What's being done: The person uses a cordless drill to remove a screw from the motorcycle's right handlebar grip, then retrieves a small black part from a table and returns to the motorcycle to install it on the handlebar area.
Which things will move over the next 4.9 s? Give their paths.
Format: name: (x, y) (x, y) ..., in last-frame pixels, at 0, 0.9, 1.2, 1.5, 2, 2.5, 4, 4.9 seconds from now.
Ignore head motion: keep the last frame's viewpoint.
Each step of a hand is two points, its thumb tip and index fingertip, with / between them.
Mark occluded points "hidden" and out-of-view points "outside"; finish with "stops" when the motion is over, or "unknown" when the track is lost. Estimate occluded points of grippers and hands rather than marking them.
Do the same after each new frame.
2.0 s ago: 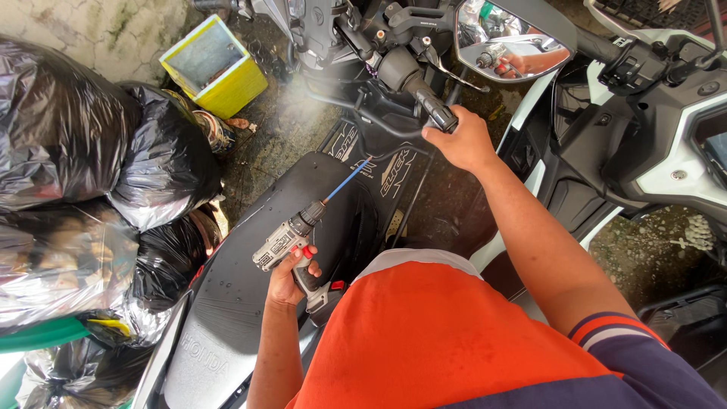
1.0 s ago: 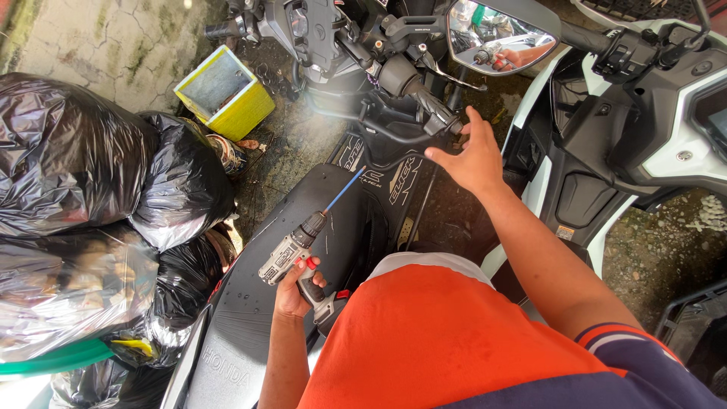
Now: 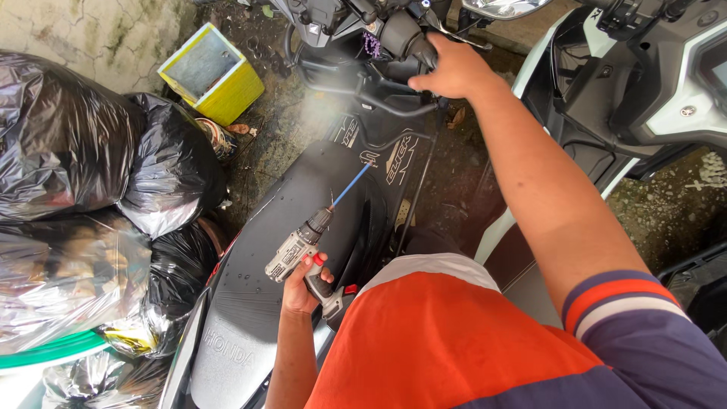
cordless drill with blue bit: (300, 252) (342, 195) (343, 192) (344, 191) (346, 190) stops
black throttle grip with clamp: (424, 53) (440, 71) (440, 73) (439, 72) (441, 71) (441, 70) (442, 72) (436, 70)
left hand: (309, 258)/(314, 249) (350, 198)/(356, 192) (353, 195)/(358, 190) (352, 196)/(359, 191) (356, 192)/(362, 189) (356, 191)/(361, 185) stops
right hand: (413, 85)/(430, 32) (442, 92)/(436, 82) (441, 93)/(436, 82) (442, 90)/(437, 88) (441, 90)/(442, 95) (441, 90)/(443, 94) (439, 94)/(442, 98) (439, 78)/(441, 84)

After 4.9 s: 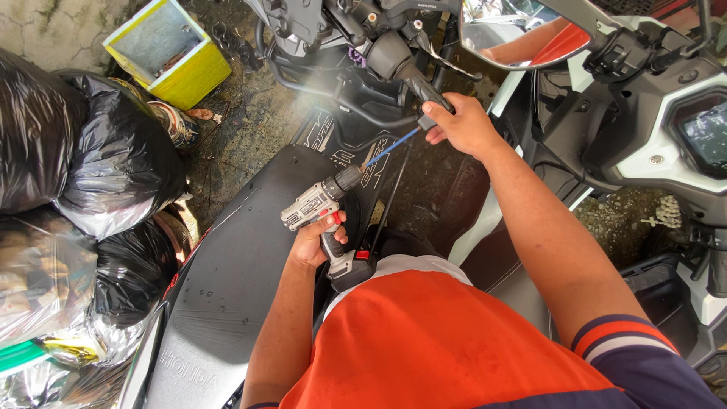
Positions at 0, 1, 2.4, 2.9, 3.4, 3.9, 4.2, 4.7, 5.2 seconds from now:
cordless drill with blue bit: (319, 208) (264, 280) (449, 183) (474, 205) (495, 201) (481, 181) (474, 166) (462, 162) (405, 199)
left hand: (332, 216)/(335, 208) (276, 288)/(280, 277) (399, 275)/(393, 291) (422, 286)/(411, 300) (424, 240)/(408, 256) (319, 231)/(285, 224) (333, 271)/(294, 247) (322, 271)/(290, 256) (226, 86)/(236, 72)
right hand: (428, 106)/(429, 108) (417, 105)/(428, 84) (431, 180)/(432, 188) (462, 208)/(465, 213) (473, 199)/(472, 208) (462, 178)/(457, 187) (452, 160)/(446, 167) (445, 154)/(437, 170) (388, 171)/(382, 187)

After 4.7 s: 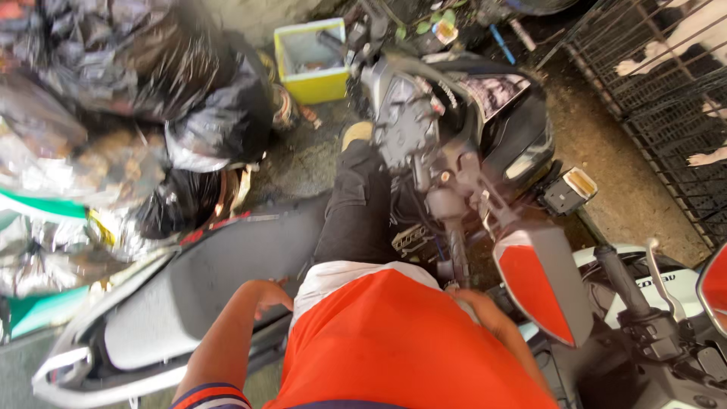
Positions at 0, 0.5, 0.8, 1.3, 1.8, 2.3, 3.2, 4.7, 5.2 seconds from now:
cordless drill with blue bit: (463, 307) (394, 309) (329, 269) (307, 281) (323, 273) (332, 270) (332, 271) (326, 274) (326, 274)
black throttle grip with clamp: (457, 250) (457, 250) (457, 250) (457, 250) (465, 261) (473, 271) stops
left hand: (295, 310)/(284, 277) (318, 135)/(334, 127) (322, 147)/(340, 148) (355, 247)/(372, 245) (454, 280)/(480, 278) (460, 296)/(488, 284) (452, 302)/(501, 293) (391, 235)/(403, 238) (378, 234)/(388, 239)
right hand: (452, 291)/(440, 297) (395, 273)/(385, 279) (337, 237)/(334, 257) (323, 263)/(321, 278) (324, 259)/(335, 285) (335, 254)/(345, 280) (315, 254)/(360, 273) (463, 226)/(487, 255) (461, 248)/(510, 247)

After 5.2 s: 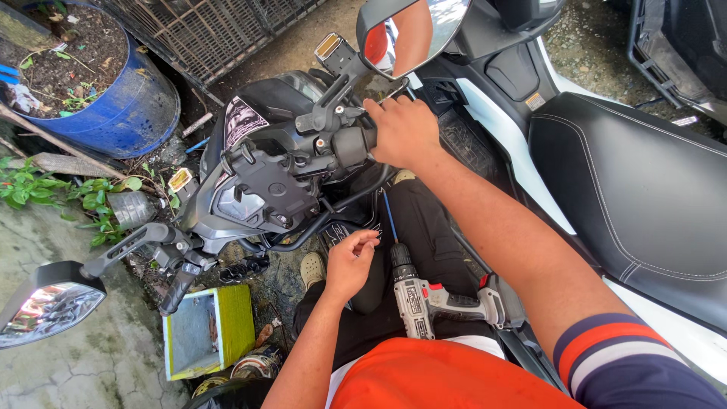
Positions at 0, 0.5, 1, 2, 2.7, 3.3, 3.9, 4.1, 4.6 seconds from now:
cordless drill with blue bit: (421, 302) (421, 302) (421, 302) (426, 306) (466, 301) (462, 302) (452, 306) (452, 305) (461, 303)
left hand: (371, 244)/(377, 232) (374, 242)/(379, 232) (392, 199)/(396, 188) (422, 154)/(413, 110) (413, 160)/(410, 112) stops
right hand: (376, 151)/(369, 101) (379, 155)/(369, 100) (381, 157)/(370, 102) (454, 330)/(434, 271) (465, 300)/(475, 264) (458, 299)/(469, 261) (465, 296)/(464, 263) (476, 296)/(461, 262) (474, 287)/(468, 263)

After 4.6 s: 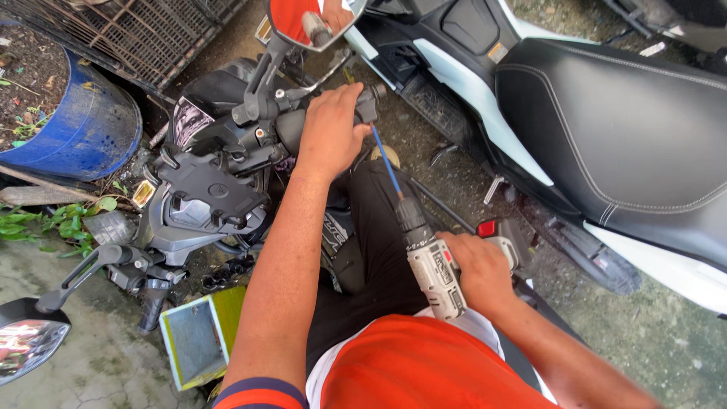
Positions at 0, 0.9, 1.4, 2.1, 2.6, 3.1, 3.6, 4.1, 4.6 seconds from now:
cordless drill with blue bit: (437, 275) (437, 271) (439, 271) (440, 272) (442, 270) (448, 273) (457, 309) (420, 310) (421, 303)
left hand: (368, 132)/(357, 86) (366, 130)/(357, 84) (366, 130)/(358, 86) (365, 130)/(357, 85) (368, 130)/(358, 84) (368, 133)/(357, 87) (374, 130)/(358, 84) (418, 281)/(420, 265) (414, 295)/(414, 264)
right hand: (449, 257)/(439, 234) (449, 255)/(442, 245) (451, 254)/(447, 242) (449, 254)/(443, 239) (449, 252)/(443, 236) (470, 260)/(453, 233) (469, 293)/(445, 277) (429, 274)/(399, 268) (301, 108)/(309, 82)

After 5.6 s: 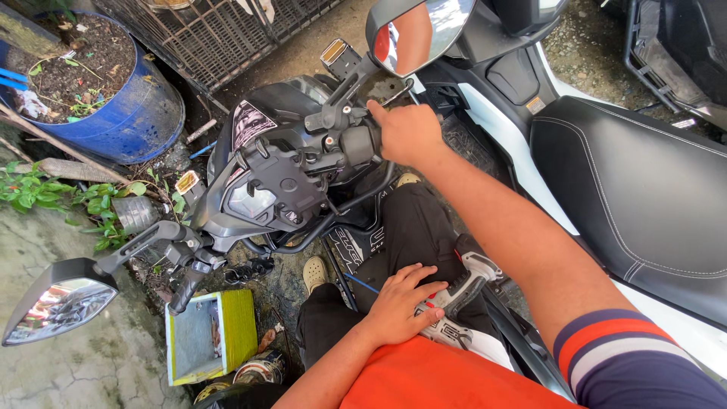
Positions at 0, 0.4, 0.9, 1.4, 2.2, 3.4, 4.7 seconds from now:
cordless drill with blue bit: (444, 324) (439, 315) (439, 315) (439, 315) (453, 322) (478, 298) (471, 296)
left hand: (442, 315)/(443, 287) (424, 267)/(421, 246) (395, 129)/(395, 129) (390, 126)/(390, 131) (402, 169)/(402, 163) (415, 141)/(423, 143) (421, 114)/(438, 125)
right hand: (389, 148)/(372, 103) (412, 156)/(407, 107) (415, 142)/(413, 118) (419, 143)/(418, 126) (473, 315)/(446, 292) (472, 293)/(477, 255) (477, 283)/(475, 247)

